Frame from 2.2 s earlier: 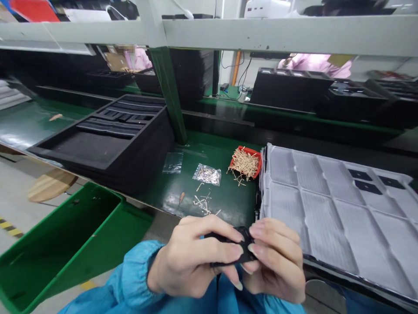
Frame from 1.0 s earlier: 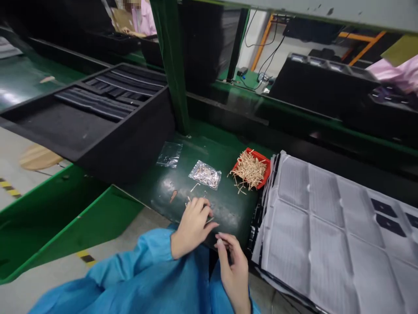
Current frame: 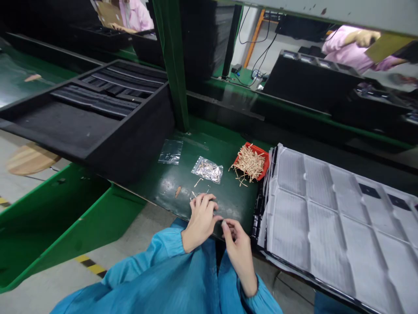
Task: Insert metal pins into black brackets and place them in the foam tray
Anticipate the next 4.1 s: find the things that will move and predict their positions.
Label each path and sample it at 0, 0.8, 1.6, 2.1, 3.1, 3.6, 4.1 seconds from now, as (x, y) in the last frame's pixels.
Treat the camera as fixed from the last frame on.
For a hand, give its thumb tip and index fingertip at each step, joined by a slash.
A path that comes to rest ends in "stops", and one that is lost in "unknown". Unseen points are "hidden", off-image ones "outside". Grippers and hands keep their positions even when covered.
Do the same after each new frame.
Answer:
thin bent metal pin: hidden (220, 212) (215, 204) (213, 205) hidden hidden hidden
left hand: (213, 213)/(216, 213) (213, 208)/(222, 211) (209, 202)/(217, 203) (207, 204)/(214, 203) unknown
right hand: (224, 222)/(222, 222) (223, 213)/(218, 218) (216, 206)/(214, 212) (213, 208)/(211, 211) (216, 227)/(209, 228) unknown

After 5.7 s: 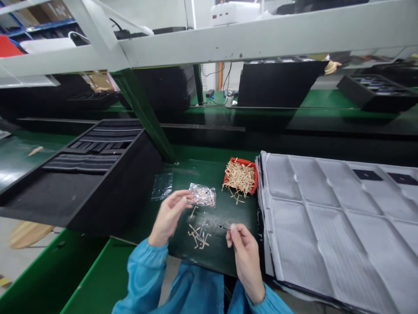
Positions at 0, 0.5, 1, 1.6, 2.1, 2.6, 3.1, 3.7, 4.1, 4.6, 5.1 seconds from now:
black plastic bracket: (368, 175) (364, 157) (361, 140) (211, 238) (212, 248) (213, 251) (214, 259) (208, 259) (211, 265) (209, 267) (233, 292)
right hand: (234, 228)/(230, 237) (233, 233)/(235, 224) (235, 233)/(234, 222) (234, 248)/(230, 251) (231, 250)/(228, 255) (232, 254)/(231, 260) (231, 263)/(231, 268) (233, 272)/(245, 254) (232, 279)/(237, 270) (233, 280)/(230, 267) (256, 305)/(253, 311)

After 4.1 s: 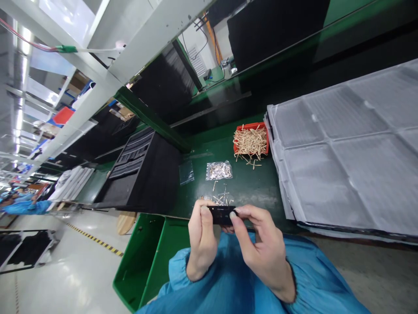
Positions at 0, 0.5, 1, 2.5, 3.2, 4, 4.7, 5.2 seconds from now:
black plastic bracket: (221, 215) (220, 217) (239, 230) (237, 208) hidden hidden hidden hidden
left hand: (207, 205)/(218, 214) (216, 207)/(218, 219) (235, 242)/(240, 236) (224, 199)/(229, 204) (219, 155)/(217, 155) (219, 195)/(220, 200) (219, 201)/(219, 206) (229, 197)/(230, 196)
right hand: (235, 219)/(235, 211) (235, 219)/(226, 208) (250, 230)/(248, 234) (246, 208)/(239, 209) (248, 207)/(243, 206) (221, 206)/(221, 215) (223, 208)/(222, 218) (228, 204)/(225, 207)

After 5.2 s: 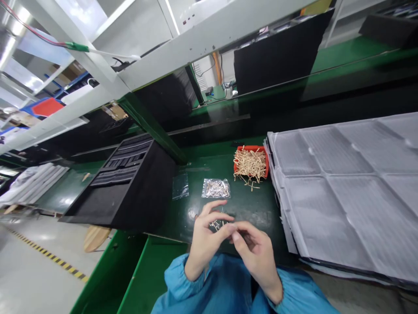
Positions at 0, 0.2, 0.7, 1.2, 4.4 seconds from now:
thin bent metal pin: (223, 225) (225, 225) (222, 205) (229, 216) hidden
left hand: (232, 224)/(233, 222) (210, 204)/(214, 213) (186, 200)/(178, 178) (215, 220)/(200, 179) (265, 196)/(260, 194)
right hand: (231, 231)/(226, 235) (228, 234)/(224, 238) (228, 199)/(227, 193) (238, 210)/(234, 219) (249, 214)/(246, 208)

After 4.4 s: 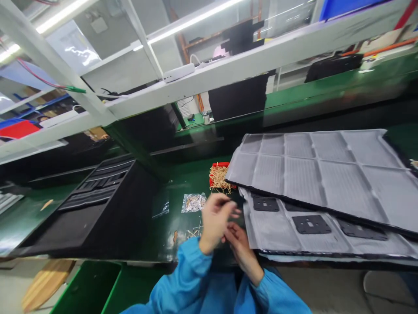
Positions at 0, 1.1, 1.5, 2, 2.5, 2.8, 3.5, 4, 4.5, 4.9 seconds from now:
black plastic bracket: hidden (192, 228) (191, 229) (187, 232) (182, 240) (184, 247) (191, 267) (198, 272) (195, 171) (197, 163)
left hand: (230, 203)/(227, 202) (200, 229)/(200, 226) (193, 227)/(198, 229) (185, 228)/(190, 235) (189, 232)/(189, 235) (187, 237)/(191, 244) (199, 293)/(203, 279) (206, 280)/(209, 273) (202, 167)/(200, 165) (199, 192)/(197, 191)
right hand: (223, 224)/(222, 219) (200, 223)/(201, 228) (198, 224)/(199, 230) (198, 236)/(196, 225) (204, 244)/(199, 241) (204, 249)/(194, 242) (208, 273)/(205, 276) (214, 276)/(205, 280) (207, 241)/(203, 243) (212, 238)/(208, 243)

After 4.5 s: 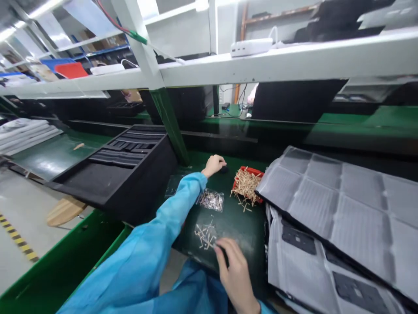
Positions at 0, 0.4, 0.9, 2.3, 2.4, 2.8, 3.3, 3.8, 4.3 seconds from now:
black plastic bracket: (223, 168) (229, 160) (229, 160) (229, 160) (229, 160) hidden hidden hidden hidden
thin bent metal pin: hidden hidden hidden (212, 223) (213, 223) (209, 236) (207, 218) stops
left hand: (231, 165)/(228, 163) (218, 190)/(217, 188) (209, 220)/(212, 224) (211, 221)/(213, 230) (211, 222)/(211, 228) (195, 218)/(195, 224) (197, 216)/(199, 220) (190, 218)/(203, 222) (194, 220)/(204, 222)
right hand: (220, 249)/(215, 249) (222, 245)/(217, 248) (220, 244)/(216, 246) (213, 241)/(205, 238) (213, 241)/(206, 239) (210, 245)/(204, 244) (203, 229)/(198, 227) (203, 230)/(198, 228) (204, 232)/(199, 233)

